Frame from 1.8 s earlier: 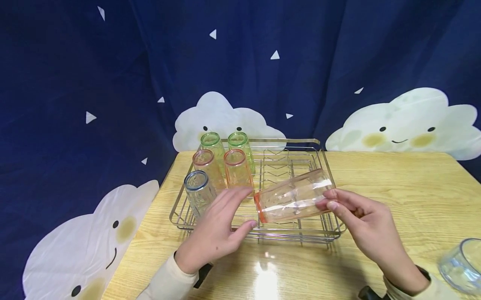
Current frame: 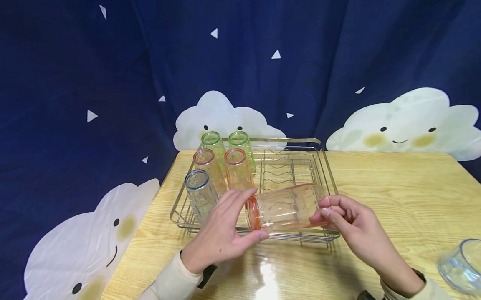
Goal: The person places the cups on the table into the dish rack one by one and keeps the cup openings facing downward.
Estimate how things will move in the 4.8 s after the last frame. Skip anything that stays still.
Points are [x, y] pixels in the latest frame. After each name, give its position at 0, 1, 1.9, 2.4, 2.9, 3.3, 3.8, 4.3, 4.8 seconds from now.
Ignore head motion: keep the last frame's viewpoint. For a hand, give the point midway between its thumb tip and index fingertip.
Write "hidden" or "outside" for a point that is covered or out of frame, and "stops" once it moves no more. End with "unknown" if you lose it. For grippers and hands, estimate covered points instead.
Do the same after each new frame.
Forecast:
tall orange plastic cup: [285, 208] [276, 209] [241, 188] [233, 194] [238, 203] [240, 203] [240, 200] stops
left hand: [266, 209] [254, 207] [225, 185] [228, 187] [234, 193] [238, 192] [237, 189] stops
right hand: [322, 209] [316, 221] [328, 226] [328, 228] stops

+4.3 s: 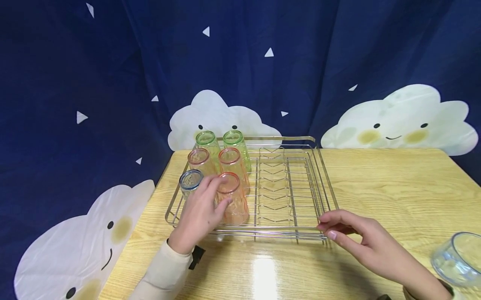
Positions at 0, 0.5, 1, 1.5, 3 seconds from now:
right hand: [325, 227] [324, 229] [324, 230] [334, 226] [411, 213]

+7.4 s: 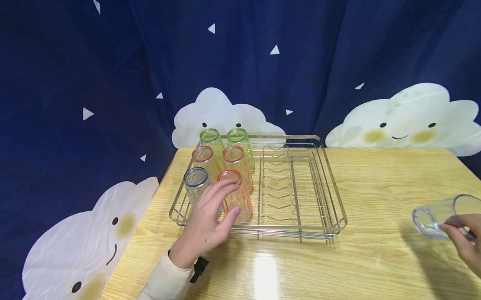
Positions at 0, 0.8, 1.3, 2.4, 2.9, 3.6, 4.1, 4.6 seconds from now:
short wide blue plastic cup: [446, 218] [437, 202] [421, 197] [372, 188] [351, 189] [325, 194] [312, 194] [301, 197]
right hand: [446, 224] [438, 211] [422, 206] [377, 205] [358, 205] [336, 207] [325, 209] unknown

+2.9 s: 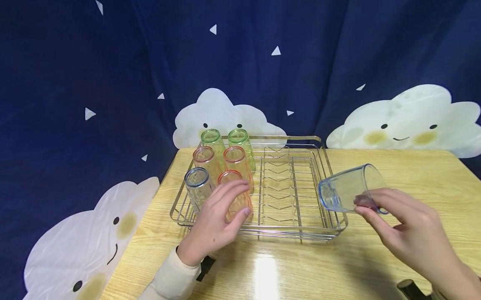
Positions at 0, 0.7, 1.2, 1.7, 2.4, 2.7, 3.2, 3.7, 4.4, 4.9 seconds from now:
short wide blue plastic cup: [352, 190] [325, 194] [312, 195] [302, 197] [287, 201] [288, 201] [287, 200] [288, 200] [282, 170] [295, 148]
left hand: [252, 197] [260, 199] [264, 200] [270, 202] [276, 206] [276, 206] [274, 204] [275, 204] [271, 170] [288, 141]
right hand: [359, 206] [337, 208] [325, 210] unknown

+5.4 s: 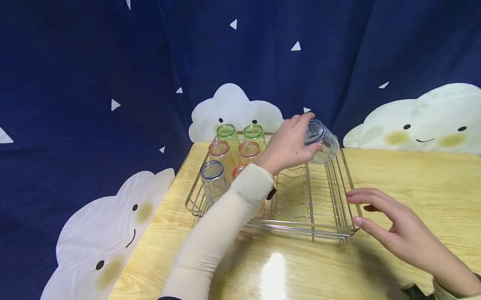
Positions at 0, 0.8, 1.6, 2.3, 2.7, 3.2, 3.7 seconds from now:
short wide blue plastic cup: [321, 142] [321, 150] [323, 154] [321, 161] stops
left hand: [318, 129] [325, 137] [328, 142] [328, 149] [330, 149] [326, 144] [332, 134]
right hand: [352, 209] [359, 213] [370, 217] [372, 217] [372, 219] [367, 219] [362, 216]

